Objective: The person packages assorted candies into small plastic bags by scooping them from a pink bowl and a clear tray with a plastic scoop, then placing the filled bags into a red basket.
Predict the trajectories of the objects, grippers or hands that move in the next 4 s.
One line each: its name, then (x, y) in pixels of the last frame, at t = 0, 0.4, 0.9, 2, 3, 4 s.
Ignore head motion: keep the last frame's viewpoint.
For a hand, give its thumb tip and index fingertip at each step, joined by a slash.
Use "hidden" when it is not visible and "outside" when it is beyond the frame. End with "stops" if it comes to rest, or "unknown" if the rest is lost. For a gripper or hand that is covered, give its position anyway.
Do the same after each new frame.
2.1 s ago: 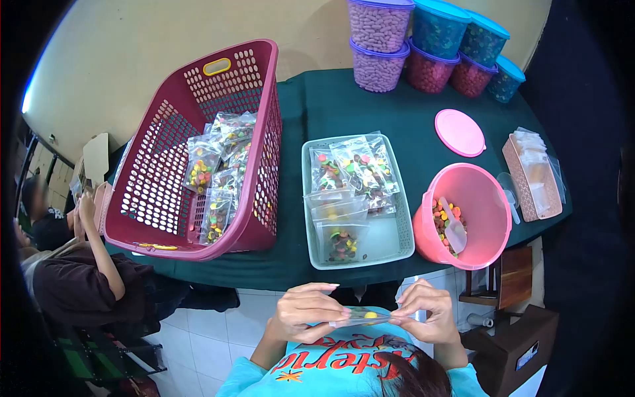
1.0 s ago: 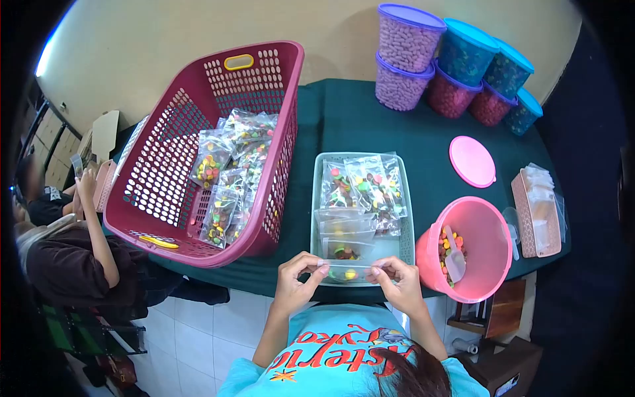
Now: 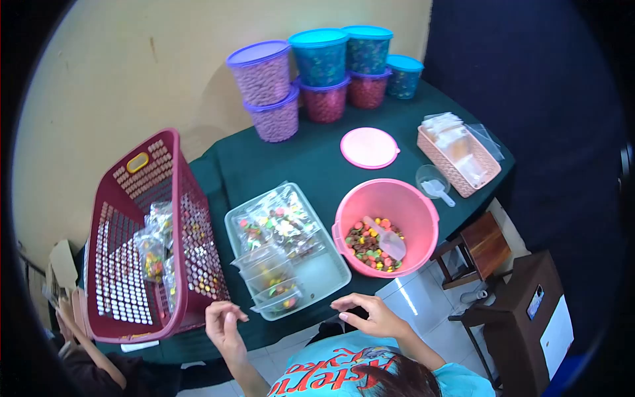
clear plastic zip bag: (468, 166) (468, 166) (472, 161) (417, 200) (329, 257) (365, 236)
left hand: (229, 312)/(229, 307) (353, 282)/(352, 278) (481, 211)/(481, 205) (450, 213)/(424, 202) (356, 300)/(318, 238) (352, 273)/(280, 259)
right hand: (343, 316)/(336, 304) (436, 262)/(428, 254) (467, 176)/(469, 170) (454, 219)/(450, 211) (371, 265)/(361, 257) (389, 250)/(383, 239)

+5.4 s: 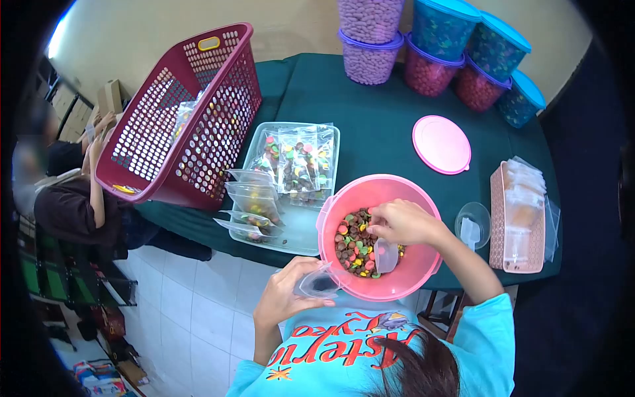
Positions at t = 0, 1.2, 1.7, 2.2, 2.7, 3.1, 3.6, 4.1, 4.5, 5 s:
clear plastic zip bag: (317, 285) (322, 287) (323, 286) (322, 287) (321, 280) (311, 240) (341, 226) (349, 235) (345, 242) (336, 238)
translucent plastic candy scoop: (386, 252) (378, 253) (391, 254) (382, 246) (374, 250) (363, 246) (400, 201) (382, 213) (392, 228) (382, 216)
left hand: (332, 305)/(323, 268) (316, 317)/(334, 265) (319, 316)/(333, 265) (323, 317)/(332, 263) (315, 313)/(330, 259) (316, 285)/(316, 210) (346, 261)/(337, 202) (359, 264)/(348, 208) (350, 276)/(342, 220) (344, 270)/(339, 214)
right hand: (372, 235)/(380, 228) (385, 258)/(397, 247) (393, 259)/(400, 241) (384, 238)/(381, 213) (377, 251)/(361, 233) (386, 251)/(360, 232) (425, 220)/(407, 182) (397, 232)/(383, 197) (407, 227)/(404, 216) (387, 219)/(384, 210)

